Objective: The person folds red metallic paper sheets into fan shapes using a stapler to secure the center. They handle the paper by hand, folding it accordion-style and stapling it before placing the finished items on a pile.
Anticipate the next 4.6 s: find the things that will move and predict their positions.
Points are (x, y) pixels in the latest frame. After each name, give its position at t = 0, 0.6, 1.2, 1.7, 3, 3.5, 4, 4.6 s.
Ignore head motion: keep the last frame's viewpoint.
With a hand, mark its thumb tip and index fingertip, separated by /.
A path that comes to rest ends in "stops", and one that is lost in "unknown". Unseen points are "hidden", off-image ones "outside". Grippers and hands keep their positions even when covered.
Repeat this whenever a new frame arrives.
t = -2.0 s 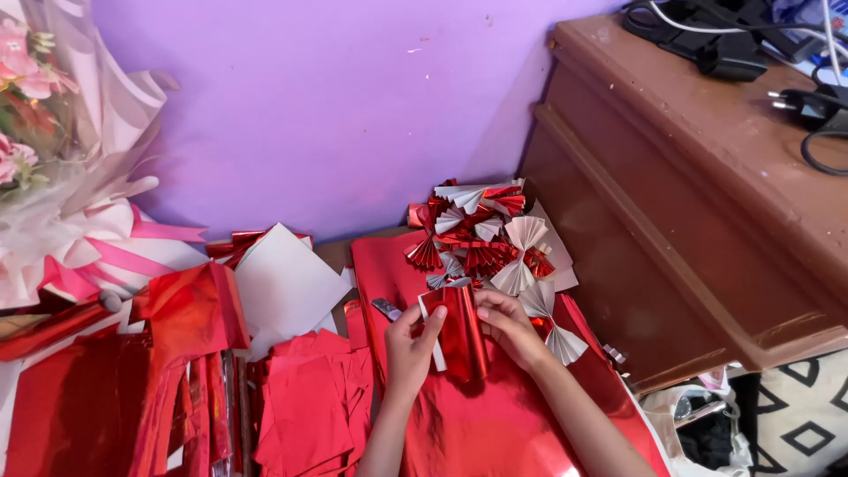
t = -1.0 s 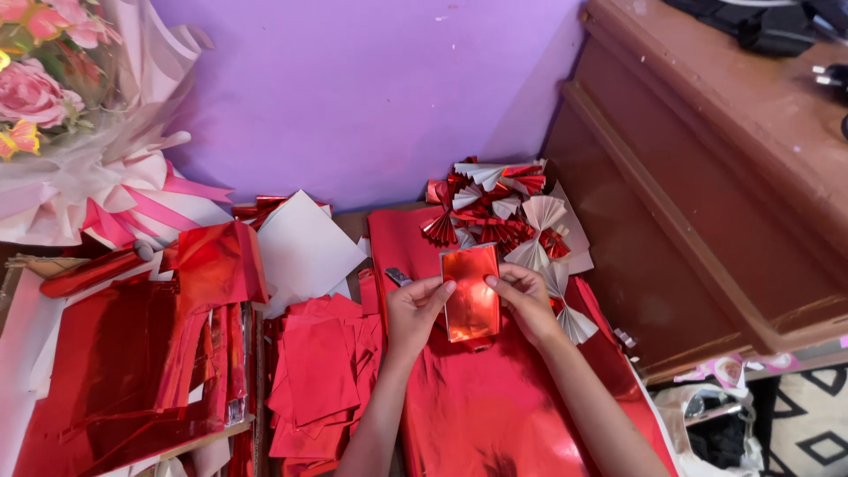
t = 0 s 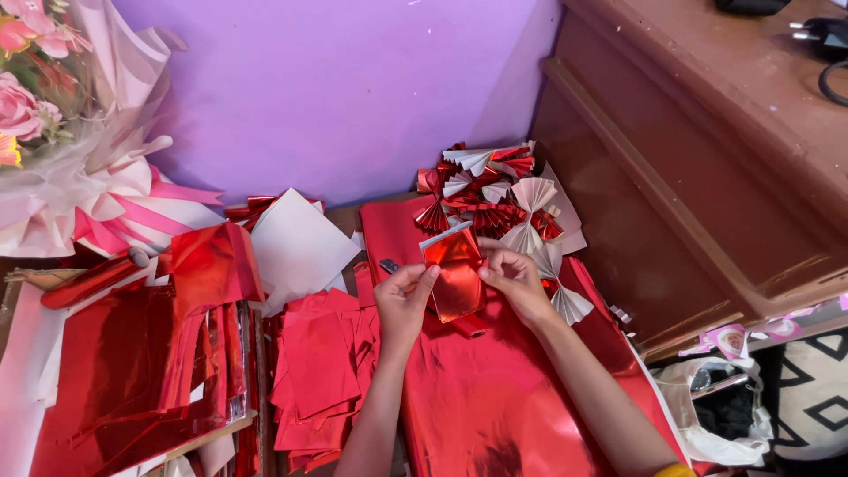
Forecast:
right hand: (479, 270)/(503, 280) (496, 283)/(485, 228) (486, 266)/(486, 258) (479, 276)/(505, 215) (477, 277)/(488, 281) (470, 302)/(471, 241) (475, 281)/(479, 272) (477, 280)/(486, 278)

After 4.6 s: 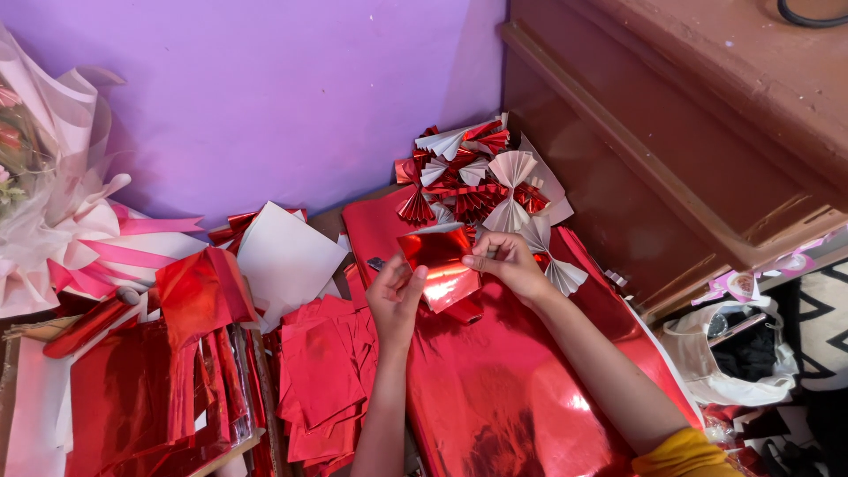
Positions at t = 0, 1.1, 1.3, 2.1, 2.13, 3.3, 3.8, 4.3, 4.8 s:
folded red metallic paper: (440, 265) (430, 245) (430, 251) (448, 254) (448, 254) (459, 267) (455, 222) (448, 249) (451, 254)
left hand: (426, 267)/(416, 252) (416, 263)/(417, 270) (417, 261)/(417, 272) (436, 268)/(435, 277) (437, 269)/(436, 278) (442, 271)/(445, 280) (428, 291)/(402, 238) (440, 274)/(431, 268) (430, 270)/(426, 275)
right hand: (464, 263)/(473, 260) (461, 261)/(471, 264) (457, 269)/(466, 268) (475, 251)/(476, 213) (474, 251)/(474, 219) (476, 244)/(477, 244) (493, 234)/(488, 227) (463, 267)/(466, 246) (473, 245)/(474, 234)

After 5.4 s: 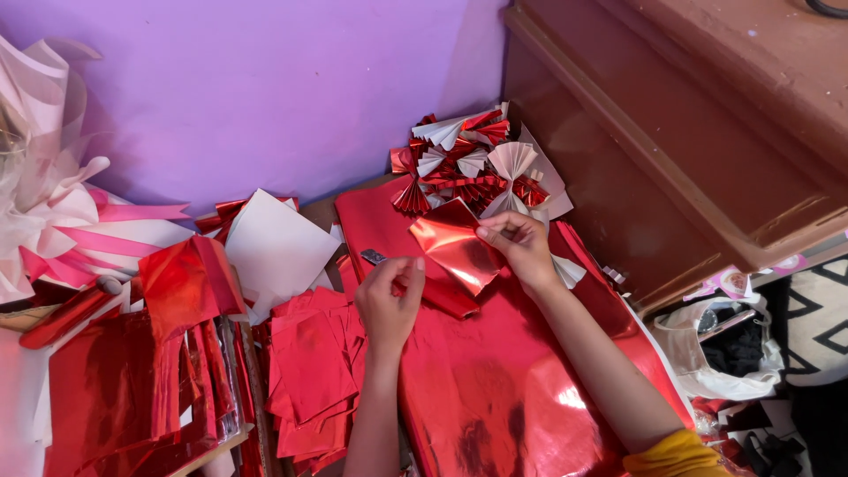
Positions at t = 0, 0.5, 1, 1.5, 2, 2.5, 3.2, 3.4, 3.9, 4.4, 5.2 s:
folded red metallic paper: (458, 245) (457, 269) (453, 276) (459, 287) (461, 286) (455, 283) stops
red utility knife: (432, 289) (411, 289) (403, 262) (377, 309) (370, 300) (365, 295) (364, 302) (368, 308) (377, 324) (381, 336) (376, 325)
left hand: (423, 260)/(418, 265) (445, 317)/(452, 290) (408, 264)/(413, 248) (428, 291)/(425, 272) (419, 278)/(417, 262) (407, 265)/(401, 251) (413, 278)/(409, 264) (423, 286)/(417, 271) (434, 309)/(426, 293) (441, 324)/(433, 308) (431, 306)/(424, 291)
right hand: (479, 233)/(482, 225) (480, 249)/(462, 257) (467, 266)/(460, 267) (462, 279)/(464, 265) (459, 294)/(448, 283) (453, 303)/(435, 270) (458, 320)/(432, 261) (460, 322)/(431, 262) (461, 326)/(432, 261) (448, 282)/(433, 265) (460, 306)/(439, 274)

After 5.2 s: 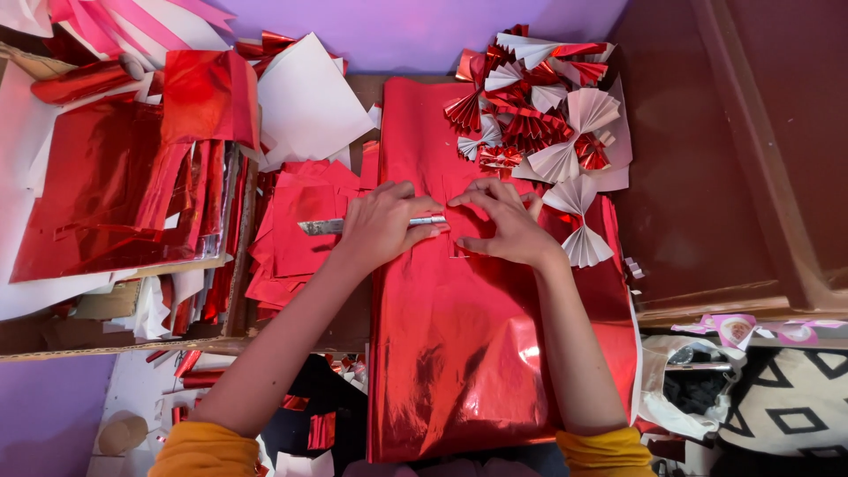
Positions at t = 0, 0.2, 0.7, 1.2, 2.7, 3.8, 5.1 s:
folded red metallic paper: (469, 223) (469, 222) (471, 222) (462, 219) (481, 268) (467, 260) (458, 250)
red utility knife: (372, 224) (372, 213) (369, 183) (396, 135) (392, 296) (388, 283) (384, 277)
left hand: (434, 232)/(434, 215) (435, 218)/(434, 201) (427, 182)/(429, 169) (426, 147)/(426, 122) (390, 315)/(388, 279) (381, 292)/(401, 269) (378, 282)/(399, 261)
right hand: (461, 247)/(456, 207) (460, 247)/(456, 207) (459, 247)/(460, 210) (467, 270)/(454, 213) (491, 250)/(495, 268) (446, 263)/(477, 225) (443, 264)/(475, 217)

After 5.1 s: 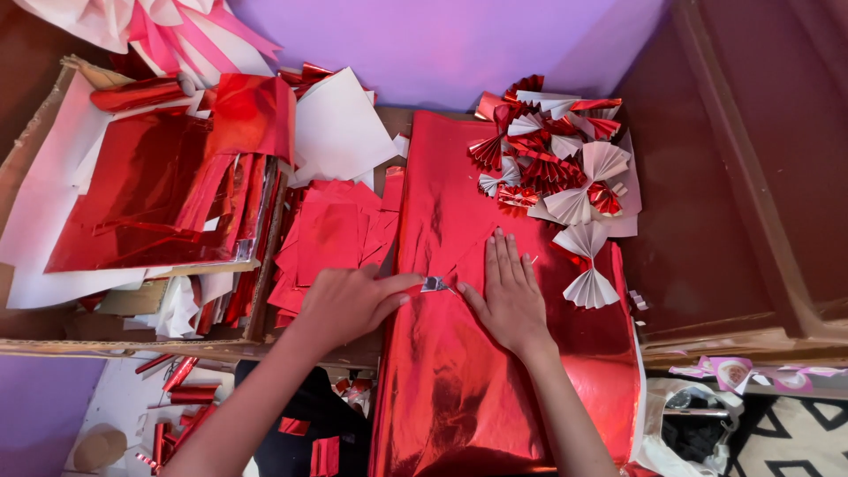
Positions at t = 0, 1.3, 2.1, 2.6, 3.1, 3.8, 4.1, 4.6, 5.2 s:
red utility knife: (407, 289) (416, 272) (420, 260) (424, 261) (431, 257) (435, 252) (437, 252) (440, 247) (440, 243)
left hand: (401, 293)/(421, 276) (412, 274)/(432, 258) (415, 270)/(429, 253) (423, 272)/(436, 256) (429, 269)/(441, 252) (432, 261)/(444, 246) (437, 262)/(447, 248) (440, 259)/(451, 243) (442, 252)/(454, 234)

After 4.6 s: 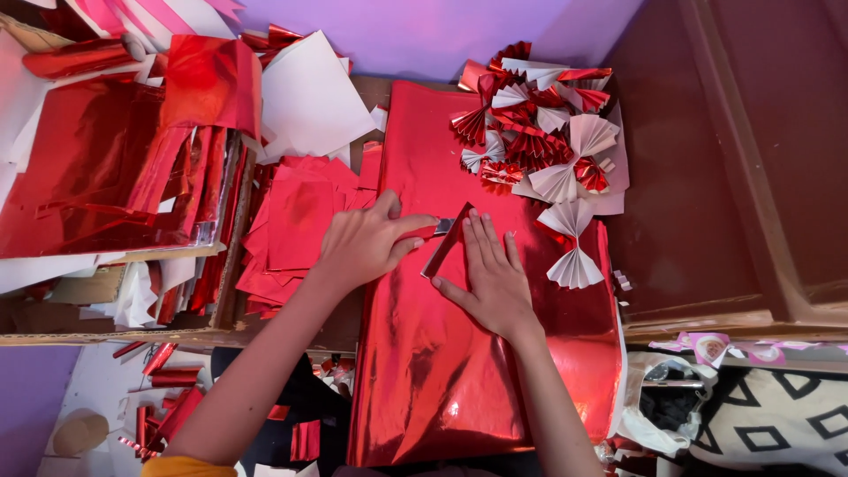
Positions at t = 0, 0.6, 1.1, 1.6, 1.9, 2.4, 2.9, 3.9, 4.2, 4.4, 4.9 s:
folded red metallic paper: (453, 252) (453, 252) (453, 251) (452, 248) (452, 250) (449, 252) (472, 267) (469, 256) (461, 203) (478, 184) (488, 171)
red utility knife: (416, 231) (417, 226) (418, 224) (424, 226) (424, 217) (412, 170) (417, 189) stops
left hand: (417, 242)/(430, 225) (419, 234)/(432, 215) (422, 231)/(434, 213) (424, 236)/(436, 215) (423, 226)/(436, 207) (417, 177)/(424, 154) (476, 239)/(468, 196) (472, 230)/(475, 185) (460, 195)/(429, 116) (478, 171)/(466, 142) (395, 150)/(396, 137)
right hand: (433, 279)/(467, 222) (433, 278)/(466, 221) (431, 278)/(465, 221) (432, 277)/(466, 220) (432, 278)/(465, 220) (428, 280)/(463, 224) (439, 293)/(477, 222) (450, 296)/(532, 177) (495, 259)/(526, 172) (469, 205)/(487, 181) (485, 178)/(487, 177)

